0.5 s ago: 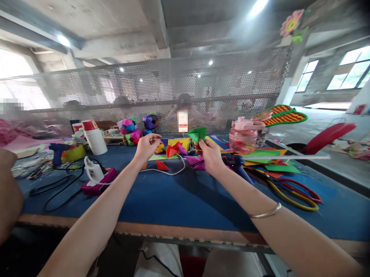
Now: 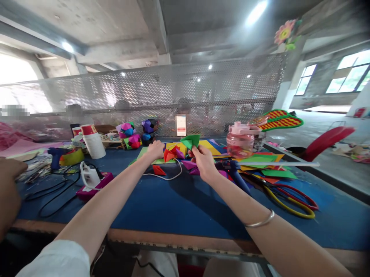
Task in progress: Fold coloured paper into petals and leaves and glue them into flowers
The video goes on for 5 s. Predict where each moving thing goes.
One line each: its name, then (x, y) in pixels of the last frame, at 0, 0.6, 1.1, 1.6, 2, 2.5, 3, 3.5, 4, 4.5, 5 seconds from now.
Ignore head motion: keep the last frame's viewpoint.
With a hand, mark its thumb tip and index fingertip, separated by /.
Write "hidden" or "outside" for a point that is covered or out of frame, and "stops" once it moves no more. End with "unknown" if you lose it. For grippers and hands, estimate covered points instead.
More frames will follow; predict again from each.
green folded paper piece: (190, 142) (187, 144) (176, 154) (176, 154) (174, 157) (173, 160) (171, 162) (172, 163) (172, 162) (175, 158) (176, 156)
left hand: (163, 153)/(165, 151) (172, 158)/(169, 157) (163, 161)/(168, 160) (178, 161)/(174, 149) (172, 159)/(175, 154) (171, 161)/(176, 157) (172, 164)/(173, 157) (177, 159)/(177, 160) (177, 161)/(176, 161) (176, 157)/(176, 157) (172, 156)/(170, 153)
right hand: (193, 146)/(191, 151) (190, 148)/(189, 153) (180, 153)/(183, 157) (181, 156)/(186, 162) (178, 161)/(182, 164) (178, 161)/(181, 161) (176, 163)/(178, 165) (178, 164)/(179, 164) (177, 163)/(178, 164) (181, 159)/(178, 161) (186, 156)/(186, 164)

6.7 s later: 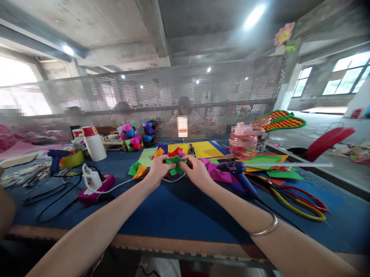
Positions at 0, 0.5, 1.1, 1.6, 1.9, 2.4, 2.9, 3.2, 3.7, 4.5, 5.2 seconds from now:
right hand: (180, 163)/(180, 164) (183, 165)/(186, 168) (182, 161)/(181, 163) (182, 165)/(184, 166) (182, 165)/(184, 167) (181, 166)/(182, 169) (182, 164)/(177, 166) (181, 164)/(178, 168) (181, 163)/(177, 160) (180, 162)/(179, 161) (181, 162)/(177, 166)

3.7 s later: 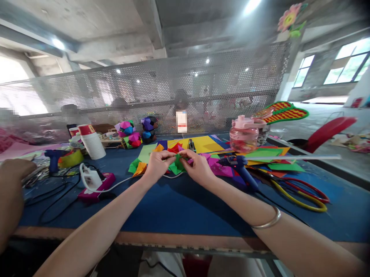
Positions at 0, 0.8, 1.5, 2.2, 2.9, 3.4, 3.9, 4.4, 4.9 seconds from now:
left hand: (177, 158)/(178, 157) (178, 156)/(178, 156) (179, 160)/(177, 157) (177, 159)/(176, 159) (176, 162)/(178, 161) (175, 163)/(176, 163) (176, 164)/(177, 166) (174, 157)/(172, 157) (173, 162)/(175, 156)
right hand: (181, 159)/(176, 156) (180, 158)/(178, 157) (181, 158)/(177, 162) (179, 159)/(178, 161) (182, 161)/(182, 165) (182, 163)/(182, 165) (183, 164)/(183, 167) (179, 162)/(181, 159) (186, 161)/(185, 160)

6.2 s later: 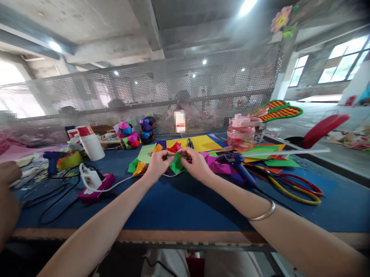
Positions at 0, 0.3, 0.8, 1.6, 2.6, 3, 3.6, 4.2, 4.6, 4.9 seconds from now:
left hand: (177, 157)/(176, 157) (176, 158)/(176, 158) (175, 159)/(176, 158) (175, 160)/(179, 161) (176, 161)/(179, 160) (177, 162)/(180, 163) (168, 155)/(169, 154) (178, 162)/(179, 156) (177, 160)/(178, 160) (178, 161)/(179, 161)
right hand: (182, 159)/(177, 154) (181, 159)/(177, 156) (182, 162)/(177, 163) (180, 161)/(178, 164) (182, 160)/(180, 161) (183, 162)/(183, 163) (178, 160)/(179, 159) stops

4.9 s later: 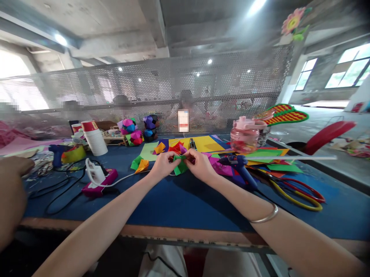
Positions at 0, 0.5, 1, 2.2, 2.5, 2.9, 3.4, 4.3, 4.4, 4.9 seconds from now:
left hand: (181, 160)/(181, 161) (179, 161)/(179, 161) (176, 160)/(179, 161) (178, 163)/(180, 164) (179, 164)/(180, 165) (173, 155)/(173, 156) (174, 158)/(175, 154) (177, 156)/(177, 155) (176, 156)/(176, 155) (180, 159)/(180, 158)

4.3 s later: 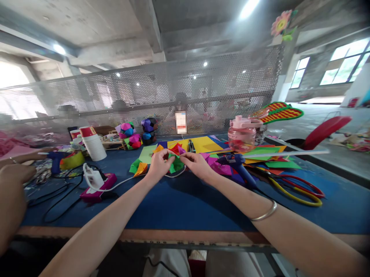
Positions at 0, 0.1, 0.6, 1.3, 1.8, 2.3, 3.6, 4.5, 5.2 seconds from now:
left hand: (175, 158)/(175, 157) (174, 157)/(174, 157) (178, 161)/(179, 160) (177, 163)/(180, 162) (177, 159)/(178, 159) (171, 155)/(171, 155) (180, 164)/(180, 164) stops
right hand: (180, 159)/(178, 161) (179, 157)/(178, 162) (183, 161)/(181, 164) (182, 163)/(184, 166) (182, 160)/(183, 164) (176, 164)/(178, 165) (183, 159)/(182, 162) (245, 172)/(249, 168) unknown

